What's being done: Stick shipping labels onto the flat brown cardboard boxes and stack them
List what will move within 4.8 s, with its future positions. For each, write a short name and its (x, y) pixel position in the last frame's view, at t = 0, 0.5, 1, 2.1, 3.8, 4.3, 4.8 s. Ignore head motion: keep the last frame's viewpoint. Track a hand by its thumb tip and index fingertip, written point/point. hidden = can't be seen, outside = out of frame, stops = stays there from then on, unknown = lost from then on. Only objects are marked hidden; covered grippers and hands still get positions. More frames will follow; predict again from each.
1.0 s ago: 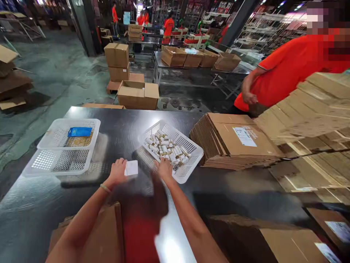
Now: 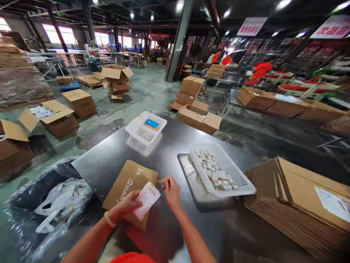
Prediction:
stack of white shipping labels: (137, 166) (111, 170) (120, 152) (131, 194) (107, 221) (103, 218) hidden
right hand: (164, 178)/(165, 184) (156, 119)/(159, 118) (146, 151)/(147, 149) (175, 161)/(180, 168) (127, 203)/(133, 207) (128, 197)/(134, 203) (140, 194)/(143, 204)

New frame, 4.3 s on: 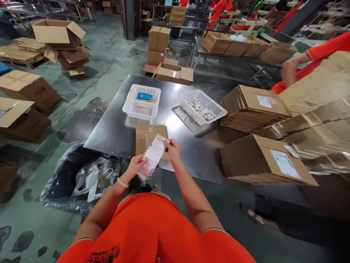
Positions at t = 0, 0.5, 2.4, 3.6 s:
stack of white shipping labels: (150, 161) hidden (143, 156) (162, 158)
right hand: (162, 141)/(165, 144) (169, 136)/(171, 142) (154, 114)/(157, 112) (166, 150)/(167, 154)

